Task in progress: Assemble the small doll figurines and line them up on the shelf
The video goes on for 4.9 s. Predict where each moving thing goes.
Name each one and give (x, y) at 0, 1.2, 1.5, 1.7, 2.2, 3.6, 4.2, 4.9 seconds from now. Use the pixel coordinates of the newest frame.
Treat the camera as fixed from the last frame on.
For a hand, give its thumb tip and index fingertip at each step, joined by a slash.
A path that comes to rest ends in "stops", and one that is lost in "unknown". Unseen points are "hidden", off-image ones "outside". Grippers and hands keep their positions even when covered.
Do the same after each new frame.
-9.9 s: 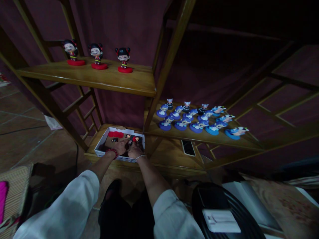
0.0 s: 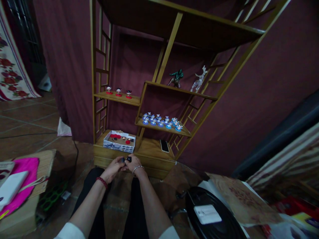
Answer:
left hand: (126, 165)/(125, 158) (121, 161)/(123, 158) stops
right hand: (127, 161)/(127, 158) (127, 161)/(127, 156) (127, 158)/(128, 154) (127, 158)/(127, 154) stops

